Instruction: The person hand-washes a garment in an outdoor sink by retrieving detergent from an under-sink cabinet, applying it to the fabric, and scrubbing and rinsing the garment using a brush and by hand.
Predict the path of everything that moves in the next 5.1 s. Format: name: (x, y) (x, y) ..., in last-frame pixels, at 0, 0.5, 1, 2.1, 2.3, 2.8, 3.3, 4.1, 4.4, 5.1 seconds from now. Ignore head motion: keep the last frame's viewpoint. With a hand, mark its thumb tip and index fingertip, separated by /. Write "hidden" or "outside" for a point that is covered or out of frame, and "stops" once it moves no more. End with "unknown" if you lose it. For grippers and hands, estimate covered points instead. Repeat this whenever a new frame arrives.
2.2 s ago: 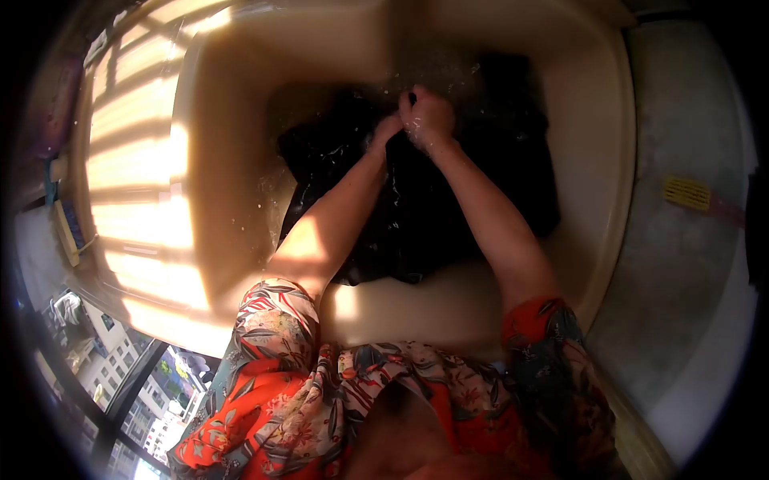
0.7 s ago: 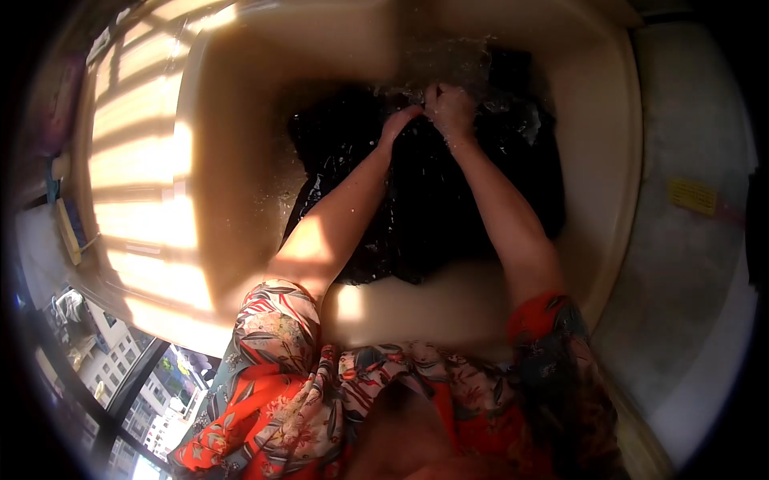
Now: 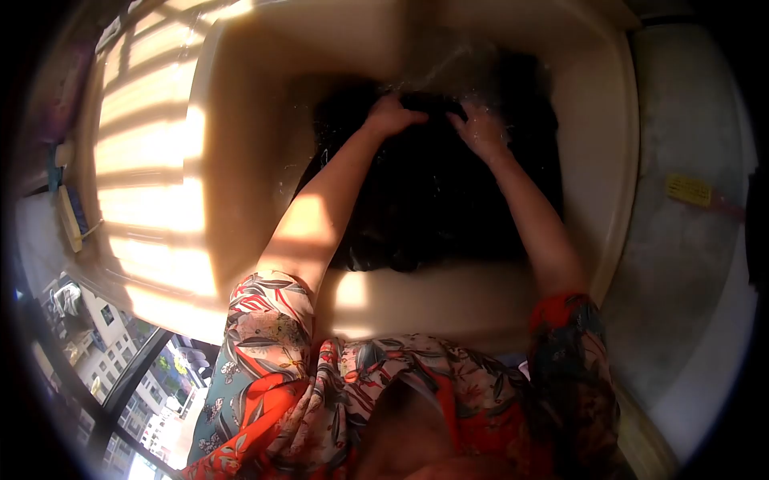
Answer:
dark navy and black garment: (430, 180) (438, 167) (444, 184) (441, 172) (417, 173) (413, 152) (424, 160) (428, 140) (421, 159) (414, 172)
left hand: (424, 112)/(408, 92) (438, 98)/(440, 96) (429, 161)/(430, 132) (326, 93)/(353, 81) (356, 89)/(376, 91) (362, 75)/(345, 55) (389, 138)/(395, 119) (413, 42)/(407, 48) (399, 95)/(387, 86) (394, 110)/(390, 98)
right hand: (450, 109)/(460, 97) (481, 107)/(472, 86) (565, 150)/(551, 101) (327, 118)/(338, 114) (371, 64)/(379, 80) (467, 54)/(469, 55) (445, 113)/(448, 100) (479, 60)/(484, 57) (444, 91)/(458, 77) (385, 99)/(397, 100)

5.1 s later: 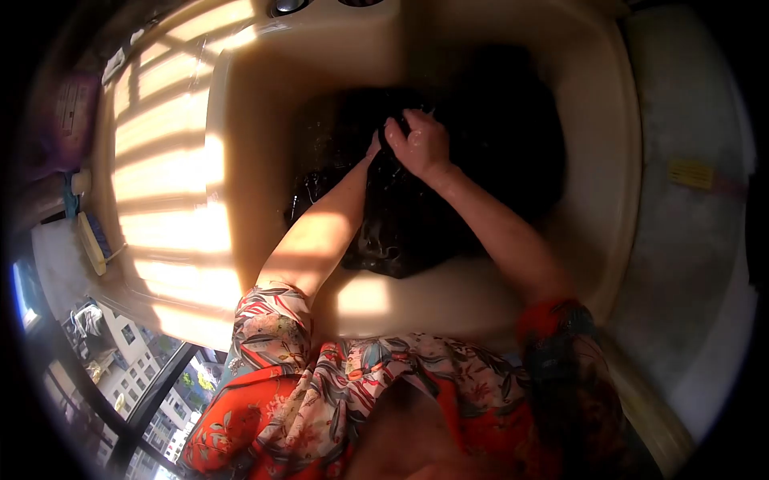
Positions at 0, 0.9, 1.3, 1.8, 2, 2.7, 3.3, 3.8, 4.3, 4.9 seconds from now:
dark navy and black garment: (427, 192) (430, 178) (430, 173) (421, 210) (415, 211) (368, 222) (377, 225) (384, 227) (380, 246) (397, 235)
left hand: (404, 130)/(400, 117) (408, 126)/(406, 116) (348, 123)/(362, 97) (349, 189)/(355, 149) (349, 165)/(342, 141) (278, 110)/(304, 97) unknown
right hand: (393, 124)/(405, 124) (441, 98)/(450, 107) (574, 110)/(569, 94) (657, 162)/(664, 136) (642, 174)/(652, 143) (483, 184)/(488, 150) unknown

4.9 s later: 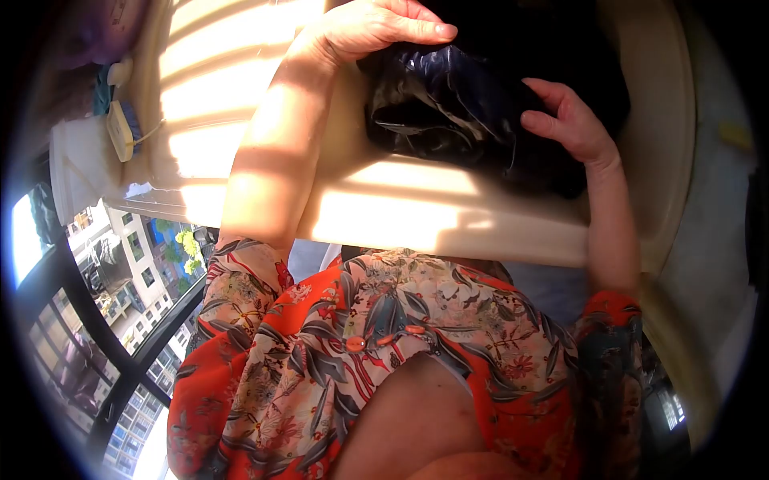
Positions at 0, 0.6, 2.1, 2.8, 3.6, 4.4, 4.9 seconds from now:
dark navy and black garment: (481, 102) (468, 97) (455, 89) (447, 98) (463, 98) (489, 99) (207, 108)
left hand: (445, 38)/(420, 52) outside/(425, 48) (390, 95)/(391, 85) (389, 99)/(388, 89) (379, 108)/(384, 93) (427, 131)/(437, 93) (93, 190)/(90, 169)
right hand: (519, 121)/(500, 95) (507, 96)/(500, 81) (451, 118)/(451, 124) (457, 114)/(455, 118) (511, 143)/(495, 131) (590, 133)/(589, 128) unknown

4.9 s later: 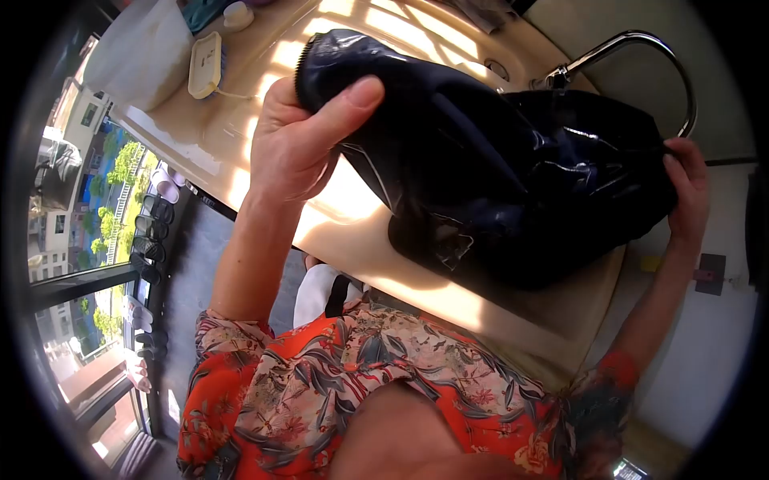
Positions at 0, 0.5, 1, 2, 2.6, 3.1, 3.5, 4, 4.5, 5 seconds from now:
dark navy and black garment: (493, 162) (348, 122) (369, 131) (360, 90) (379, 121) (379, 110) (422, 88) (429, 96) (422, 114) (416, 109)
white scrub brush with blue bristles: (205, 65) (205, 65) (205, 65) (522, 157) (487, 134) (458, 117) (475, 96) (486, 98) (502, 61) (496, 49)
left hand: (365, 92)/(378, 72) (236, 122)/(221, 94) (297, 138)/(308, 115) (441, 143)/(470, 132) (372, 26)/(371, 1) (359, 162)/(375, 135) (406, 159)/(421, 135) (415, 175)/(431, 153) (449, 72)/(456, 55) (427, 62)/(438, 36)
right hand: (664, 154)/(662, 138) (408, 48)/(422, 22) (453, 57)/(458, 48) (523, 146)/(520, 145) (525, 187)/(531, 178) (441, 112)/(447, 75) (460, 85)/(470, 55) (478, 87)/(492, 59) (493, 24)/(507, 25) (487, 13)/(493, 13)

